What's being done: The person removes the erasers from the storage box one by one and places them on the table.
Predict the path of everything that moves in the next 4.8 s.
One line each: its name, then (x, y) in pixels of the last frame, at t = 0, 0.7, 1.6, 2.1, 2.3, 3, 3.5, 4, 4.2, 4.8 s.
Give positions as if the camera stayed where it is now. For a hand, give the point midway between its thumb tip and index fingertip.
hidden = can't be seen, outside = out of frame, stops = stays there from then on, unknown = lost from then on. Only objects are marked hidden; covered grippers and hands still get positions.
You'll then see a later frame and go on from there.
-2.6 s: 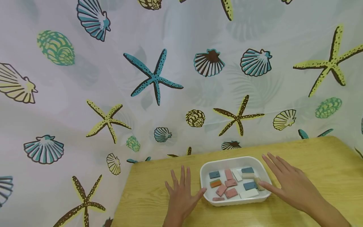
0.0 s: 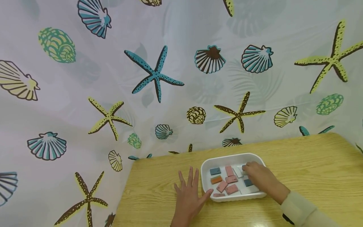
white plastic storage box: (235, 177) (235, 177) (236, 177) (236, 177) (236, 176) (236, 173) (236, 170) stops
off-white eraser: (244, 173) (244, 173) (243, 177) (244, 191) (247, 200) (249, 221) (246, 224) stops
left hand: (204, 176) (205, 176) (204, 175) (204, 174) (204, 174) (204, 170) (204, 167) stops
right hand: (243, 169) (242, 169) (241, 175) (242, 188) (243, 196) (245, 216) (243, 219) stops

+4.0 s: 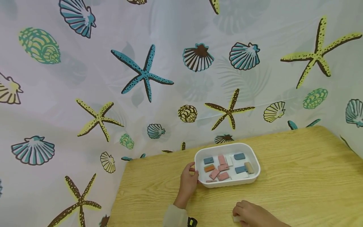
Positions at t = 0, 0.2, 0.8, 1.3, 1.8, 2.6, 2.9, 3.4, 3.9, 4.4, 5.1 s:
off-white eraser: (237, 219) (237, 219) (236, 219) (235, 215) (231, 206) (231, 209) stops
right hand: (235, 215) (235, 214) (234, 215) (231, 210) (228, 202) (224, 189) (229, 164) (233, 161) (234, 165) stops

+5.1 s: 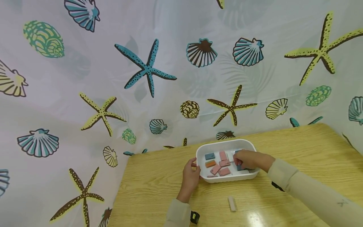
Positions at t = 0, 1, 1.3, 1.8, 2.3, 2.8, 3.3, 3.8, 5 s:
blue rectangular eraser: (241, 166) (238, 167) (237, 175) (243, 194) (246, 199) (243, 201) stops
right hand: (237, 164) (233, 161) (235, 169) (240, 186) (244, 191) (242, 193) (242, 195) (242, 195) (236, 166)

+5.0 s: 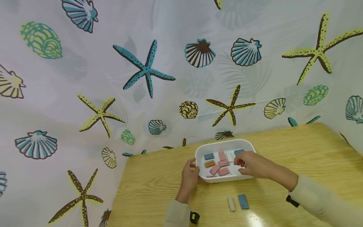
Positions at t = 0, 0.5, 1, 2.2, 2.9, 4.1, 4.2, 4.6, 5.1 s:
blue round-ended eraser: (239, 151) (239, 151) (239, 151) (237, 153) (235, 152) (249, 170) (251, 173) (256, 188) (254, 199)
right hand: (235, 166) (235, 158) (235, 154) (235, 152) (231, 151) (245, 168) (245, 170) (251, 184) (249, 191)

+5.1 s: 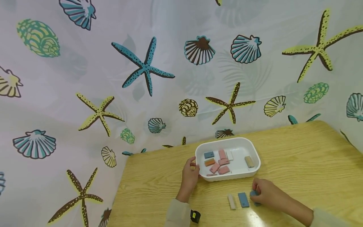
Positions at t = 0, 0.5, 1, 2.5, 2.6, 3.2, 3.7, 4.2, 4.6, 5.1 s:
tan eraser: (250, 161) (250, 161) (250, 161) hidden hidden hidden hidden hidden hidden (238, 156)
right hand: (249, 190) (246, 191) (247, 191) (239, 158) (239, 158) (242, 159) (241, 158) (241, 155) (238, 155) (236, 154)

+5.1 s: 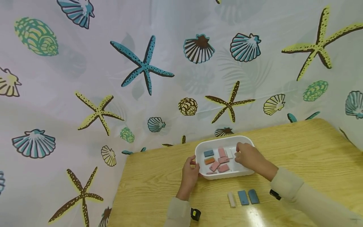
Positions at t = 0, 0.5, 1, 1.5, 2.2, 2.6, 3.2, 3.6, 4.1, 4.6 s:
tan eraser: (238, 154) (246, 157) (255, 167) (261, 184) (266, 196) stops
right hand: (236, 153) (244, 155) (252, 163) (257, 179) (259, 184) (259, 185) (258, 181) (253, 172) (240, 161) (234, 156)

